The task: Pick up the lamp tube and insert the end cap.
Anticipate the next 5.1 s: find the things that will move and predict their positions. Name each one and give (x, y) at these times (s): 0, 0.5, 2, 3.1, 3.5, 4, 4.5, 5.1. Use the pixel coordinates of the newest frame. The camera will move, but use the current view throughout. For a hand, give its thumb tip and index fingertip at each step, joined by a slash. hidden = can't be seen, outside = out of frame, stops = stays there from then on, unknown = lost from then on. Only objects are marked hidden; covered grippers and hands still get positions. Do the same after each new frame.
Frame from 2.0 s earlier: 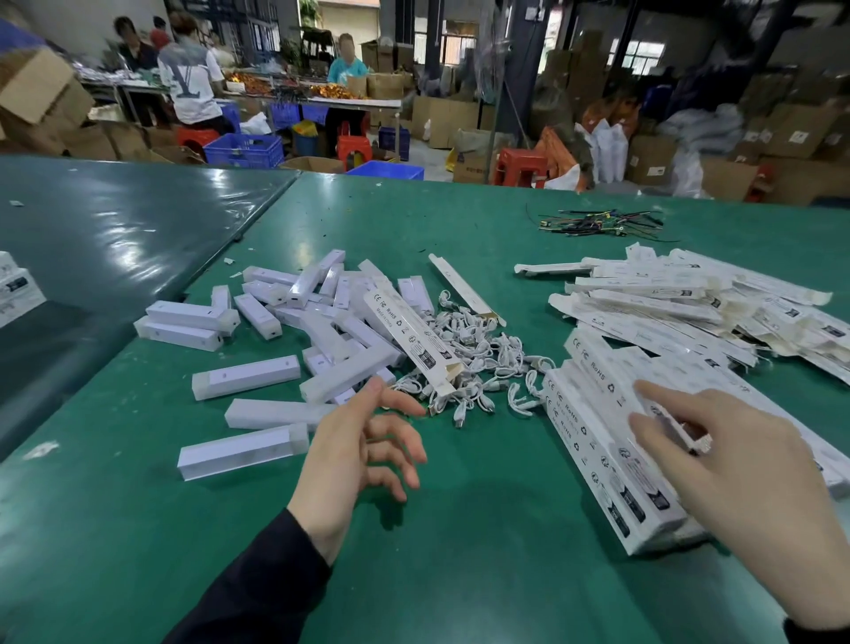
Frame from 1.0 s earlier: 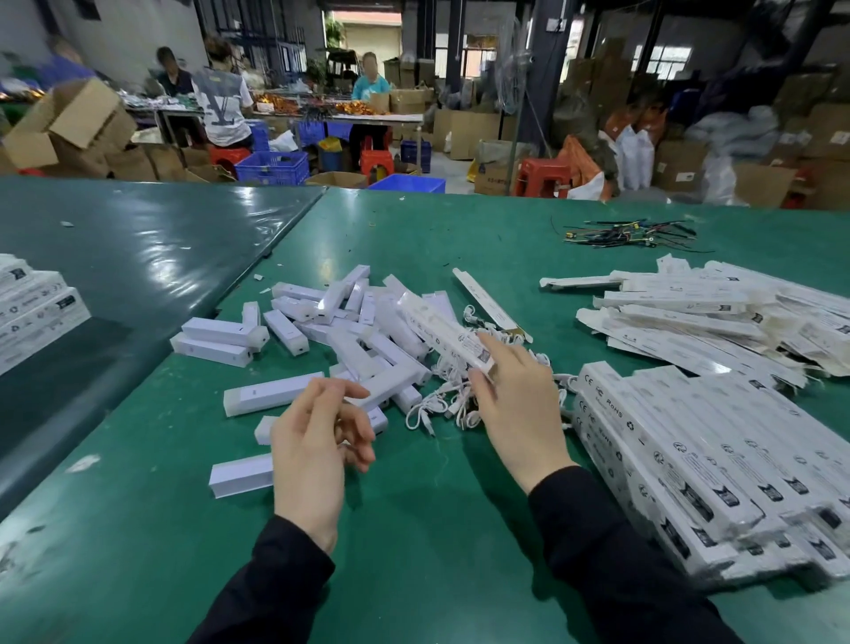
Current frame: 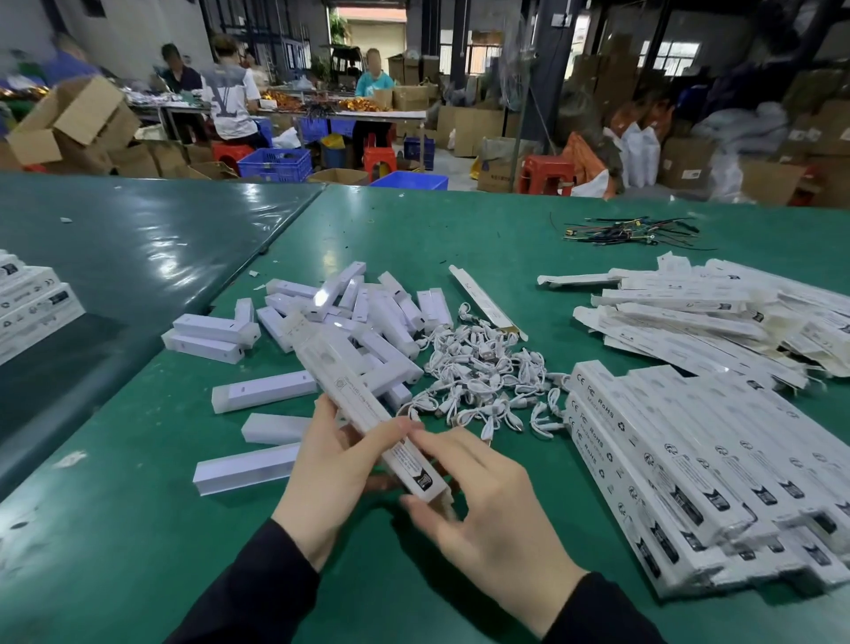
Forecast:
long white printed lamp box: (368, 409) (450, 493) (453, 528) (487, 546) (459, 540) (467, 540) (486, 534) (489, 554)
left hand: (416, 428)/(384, 393) (485, 536)/(483, 438) (447, 470)/(436, 408) (482, 493)/(475, 442) (490, 497)/(489, 436) (488, 492)/(459, 443) (470, 481)/(448, 419) (477, 473)/(466, 428)
right hand: (404, 496)/(403, 427) (441, 425)/(448, 372) (451, 418)/(451, 404) (418, 454)/(418, 424) (450, 403)/(435, 457) (431, 436)/(432, 411) (450, 414)/(447, 402) (447, 427)/(435, 419)

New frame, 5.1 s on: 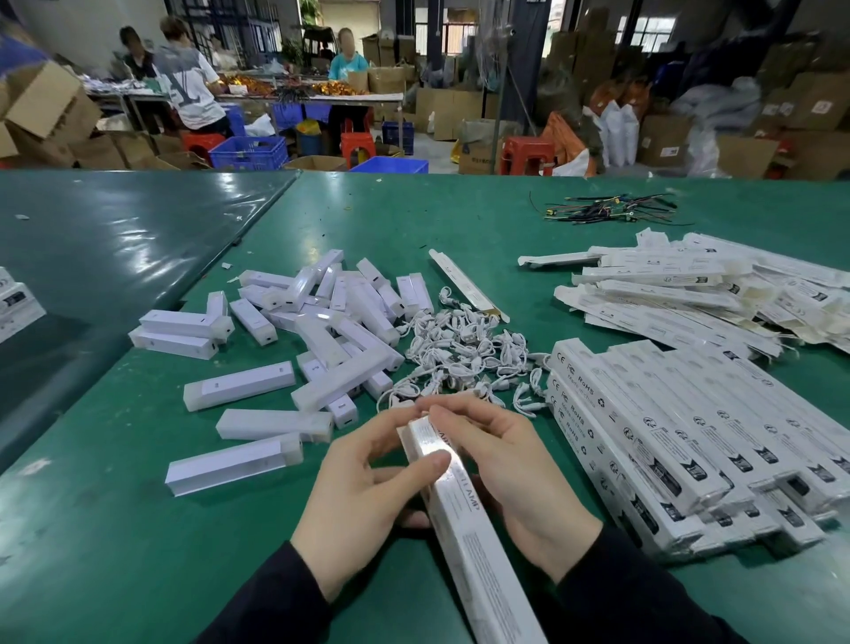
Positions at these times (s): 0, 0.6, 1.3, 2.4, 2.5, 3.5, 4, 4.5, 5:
long white printed lamp box: (469, 538) (428, 549) (412, 547) (363, 551) (363, 549) (333, 548) (353, 540) (344, 412) (324, 413)
left hand: (457, 458)/(445, 412) (437, 478)/(452, 451) (421, 466)/(418, 437) (431, 465)/(418, 412) (445, 462)/(419, 410) (405, 431)/(432, 403) (431, 490)/(459, 449) (293, 362)/(388, 384) (301, 367)/(332, 361)
right hand: (426, 412)/(414, 405) (436, 403)/(419, 429) (426, 428)/(412, 432) (423, 436)/(409, 445) (421, 433)/(407, 444) (415, 431)/(386, 432) (425, 418)/(398, 403) (454, 391)/(443, 369) (359, 516)/(365, 449)

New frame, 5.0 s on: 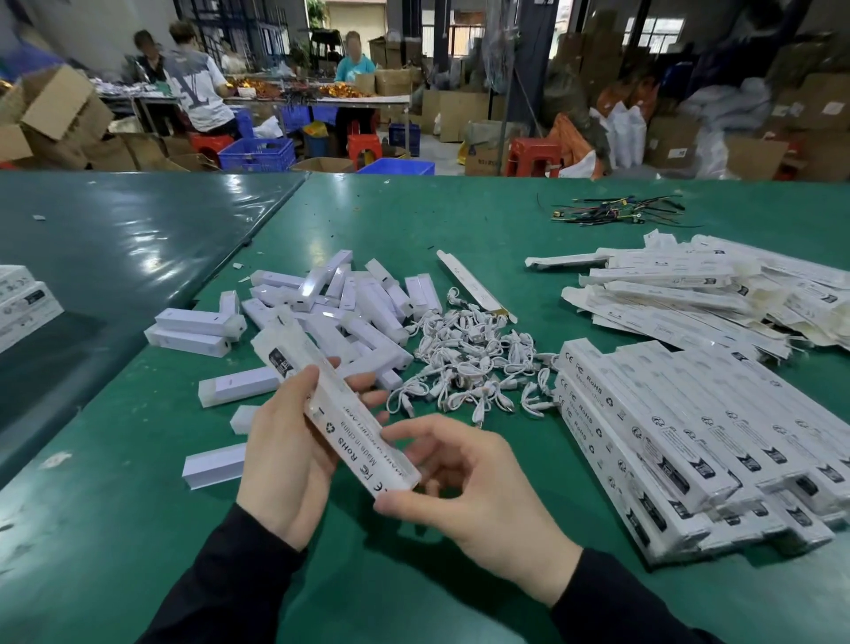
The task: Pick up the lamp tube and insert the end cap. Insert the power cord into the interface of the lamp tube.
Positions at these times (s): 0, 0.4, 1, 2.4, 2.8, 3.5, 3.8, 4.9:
long white printed lamp box: (337, 409) (297, 424) (303, 417) (371, 480) (366, 481) (369, 525) (381, 546) (369, 539)
white square lamp tube: (243, 459) (243, 459) (365, 400) (539, 395) (505, 412) (501, 418) (516, 419) hidden
left hand: (315, 364)/(344, 358) (280, 339)/(324, 343) (284, 343)/(347, 331) (385, 384)/(438, 440) (381, 383)/(438, 437) (430, 423)/(459, 496) (448, 455)/(481, 522) unknown
right hand: (372, 509)/(377, 444) (349, 444)/(338, 417) (362, 415)/(369, 398) (527, 326)/(495, 295) (482, 390)/(472, 357) (497, 420)/(501, 400) (465, 400)/(487, 361) (420, 421)/(418, 448)

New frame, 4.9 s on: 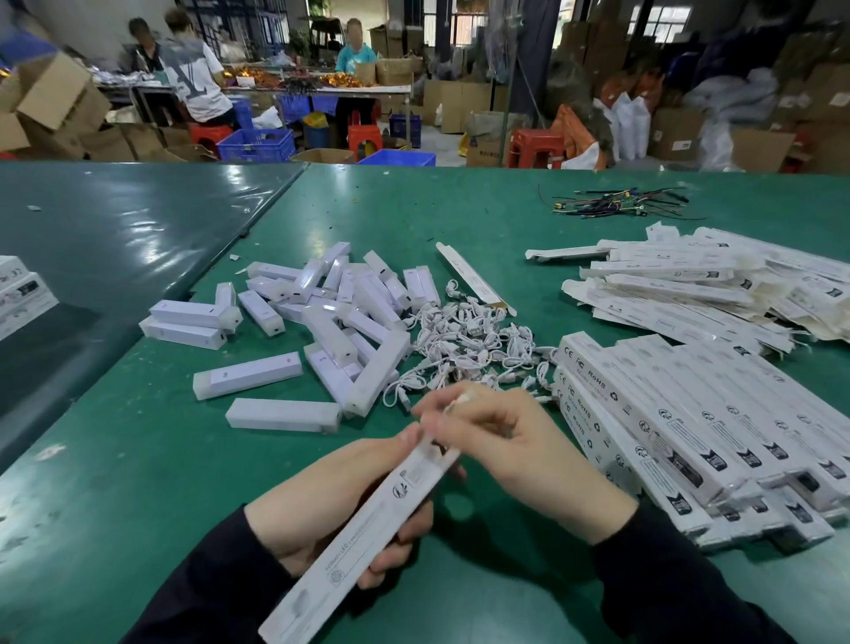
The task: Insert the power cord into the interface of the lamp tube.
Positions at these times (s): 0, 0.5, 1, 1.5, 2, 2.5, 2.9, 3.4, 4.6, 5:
long white printed lamp box: (363, 534) (337, 481) (343, 468) (346, 497) (350, 511) (362, 539) (355, 532) (360, 531) (370, 510) (363, 520)
coiled white USB cable: hidden (484, 417) (387, 435) (404, 463) (460, 380) (453, 425) hidden hidden hidden hidden
coiled white USB cable: hidden hidden (406, 481) (404, 497) (403, 471) (403, 448) stops
right hand: (416, 415)/(414, 442) (459, 425)/(455, 405) (395, 453)/(388, 429) (388, 519)/(380, 430) (467, 397)/(462, 364) (444, 413)/(450, 407) (437, 396)/(430, 427) (443, 384)/(423, 408) (434, 408)/(438, 391) (426, 407)/(424, 407)

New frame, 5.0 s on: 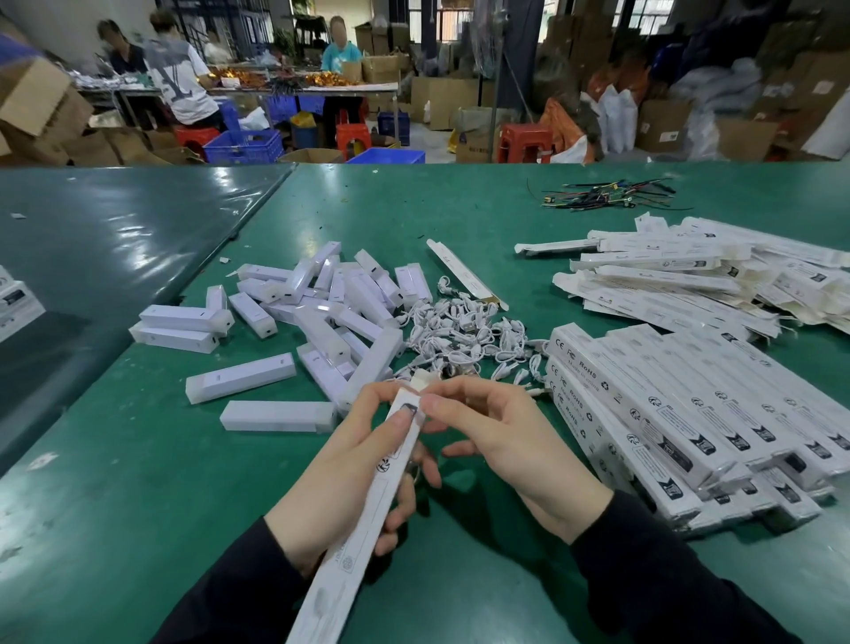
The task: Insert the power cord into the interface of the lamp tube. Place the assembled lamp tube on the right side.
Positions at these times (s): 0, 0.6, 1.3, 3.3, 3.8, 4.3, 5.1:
long white printed lamp box: (359, 518) (373, 515) (373, 521) (342, 536) (386, 440) (714, 386) (681, 385)
right hand: (419, 403)/(417, 404) (444, 368)/(436, 373) (434, 390)/(414, 394) (406, 416)/(397, 417) (490, 438)/(516, 386) (773, 473)/(789, 428) (444, 390)/(397, 347)

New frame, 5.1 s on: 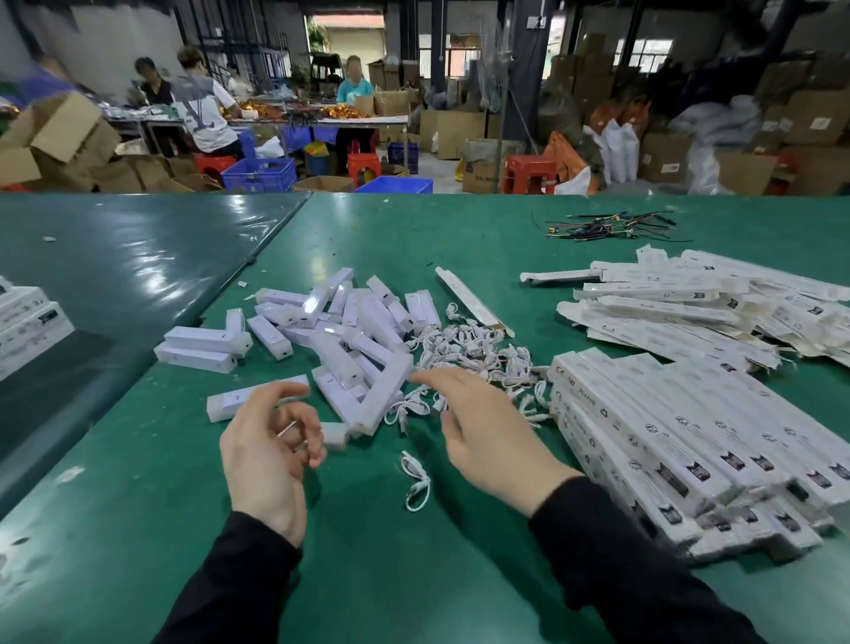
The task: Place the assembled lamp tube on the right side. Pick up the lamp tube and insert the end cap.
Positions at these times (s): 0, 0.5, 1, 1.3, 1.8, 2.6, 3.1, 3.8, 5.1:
flattened white printed lamp box: (473, 300) (473, 300) (454, 293) (463, 268) (366, 403) (378, 462) (378, 459) (385, 444) (431, 520)
left hand: (285, 388)/(305, 393) (284, 394)/(300, 402) (293, 399)/(309, 403) (302, 397)/(317, 400) (357, 407)/(380, 365) (357, 375)/(392, 375) (369, 386)/(394, 381) (341, 382)/(388, 368) (440, 457)/(442, 407)
right hand: (452, 413)/(408, 371) (476, 303)/(474, 281) (476, 311)/(482, 323) (501, 270)/(482, 263) (426, 486)/(414, 462) (396, 494)/(364, 502) (409, 465)/(365, 509) (411, 456)/(359, 508) (443, 428)/(432, 415)

